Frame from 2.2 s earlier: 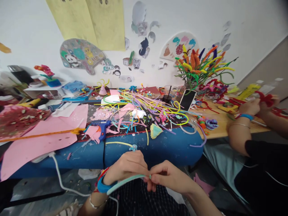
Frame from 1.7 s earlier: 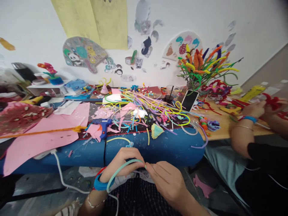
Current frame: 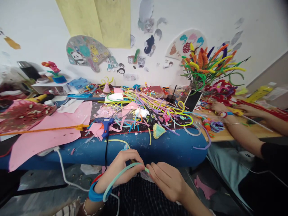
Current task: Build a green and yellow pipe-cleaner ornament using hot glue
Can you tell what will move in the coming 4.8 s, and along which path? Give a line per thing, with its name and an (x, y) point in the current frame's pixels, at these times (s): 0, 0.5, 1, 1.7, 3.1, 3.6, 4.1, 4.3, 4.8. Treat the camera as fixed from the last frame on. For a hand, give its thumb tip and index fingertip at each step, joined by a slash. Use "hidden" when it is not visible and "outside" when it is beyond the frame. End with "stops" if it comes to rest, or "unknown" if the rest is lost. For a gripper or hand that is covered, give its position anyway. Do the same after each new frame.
green and yellow pipe cleaners twisted together: (138, 164) (137, 167) (138, 171) (136, 171) (136, 166) (137, 168) (137, 164) stops
left hand: (145, 164)/(142, 169) (145, 167)/(144, 170) (145, 174)/(144, 175) (145, 174)/(144, 175) (143, 165)/(141, 171) (144, 168)/(142, 172) (143, 161)/(138, 173) (141, 163)/(135, 175) (140, 160)/(130, 174)
right hand: (151, 174)/(145, 169) (145, 172)/(144, 181) (145, 176)/(141, 188) (143, 177)/(141, 188) (147, 172)/(144, 174) (145, 173)/(144, 184) (147, 167)/(144, 179) (144, 170)/(144, 187) (146, 177)/(141, 173)

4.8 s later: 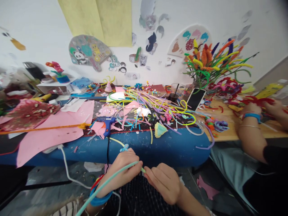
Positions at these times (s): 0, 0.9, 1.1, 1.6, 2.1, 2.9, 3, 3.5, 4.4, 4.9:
green and yellow pipe cleaners twisted together: (136, 163) (138, 175) (138, 175) (138, 169) (136, 175) (135, 177) (135, 175) (136, 170) (139, 177) (136, 171)
left hand: (140, 159)/(131, 172) (145, 178)/(148, 179) (147, 179)/(148, 179) (144, 170)/(146, 175) (140, 176)/(140, 181) (137, 175)/(140, 178) (137, 173)/(139, 177) (138, 170)/(140, 174) (133, 184)/(141, 179) (137, 170)/(140, 171)
right hand: (147, 176)/(142, 171) (144, 187)/(142, 187) (144, 189)/(143, 188) (141, 181)/(146, 184) (147, 185)/(141, 183) (142, 175)/(144, 188) (143, 175)/(144, 186) (146, 174)/(148, 178) (141, 169)/(142, 177) (143, 166)/(143, 172)

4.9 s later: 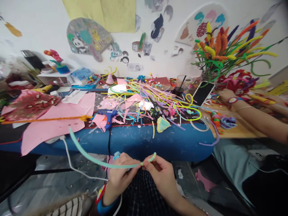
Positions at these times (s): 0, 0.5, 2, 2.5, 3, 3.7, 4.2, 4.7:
green and yellow pipe cleaners twisted together: (136, 165) (140, 169) (140, 171) (139, 172) (140, 175) (136, 165) (137, 163) (140, 169)
left hand: (137, 164)/(141, 165) (144, 166)/(140, 175) (144, 171)/(136, 180) (137, 168)/(141, 171) unknown
right hand: (144, 160)/(144, 166) (149, 171)/(145, 175) (146, 181)/(140, 181) (147, 167)/(146, 168) (141, 167)/(145, 175) (146, 165)/(141, 166) (149, 171)/(144, 172) (145, 161)/(145, 165)

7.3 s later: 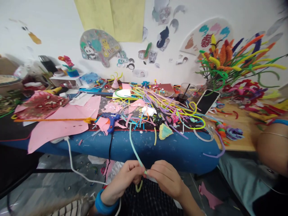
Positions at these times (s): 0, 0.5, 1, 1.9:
green and yellow pipe cleaners twisted together: (143, 168) (138, 182) (136, 172) (139, 179)
left hand: (147, 166)/(144, 176) (141, 176)/(144, 174) (139, 173)/(136, 180) (138, 177)/(142, 177)
right hand: (155, 175)/(146, 174) (147, 175)/(144, 179) (148, 188)/(138, 179) (140, 179)/(140, 185)

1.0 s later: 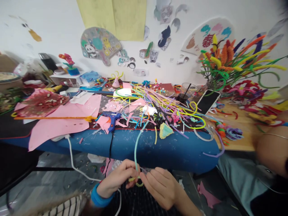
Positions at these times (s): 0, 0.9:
green and yellow pipe cleaners twisted together: (137, 170) (139, 178)
left hand: (140, 171)/(137, 178) (139, 175)/(142, 175)
right hand: (149, 186)/(139, 177) (141, 177)/(141, 183)

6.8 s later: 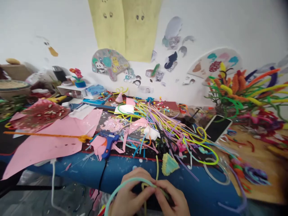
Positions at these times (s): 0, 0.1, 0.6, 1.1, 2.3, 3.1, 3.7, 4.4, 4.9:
green and yellow pipe cleaners twisted together: (146, 181) (149, 182) (145, 196) outside (140, 212) (141, 210) (136, 211) (133, 207) outside
left hand: (156, 186)/(157, 185) (157, 187)/(157, 189) (155, 200)/(148, 211) outside outside (141, 215)/outside (145, 213)/outside (142, 209)/outside outside
right hand: (156, 189)/(150, 191) (159, 193)/(153, 193) outside/(155, 207) outside outside outside outside outside outside

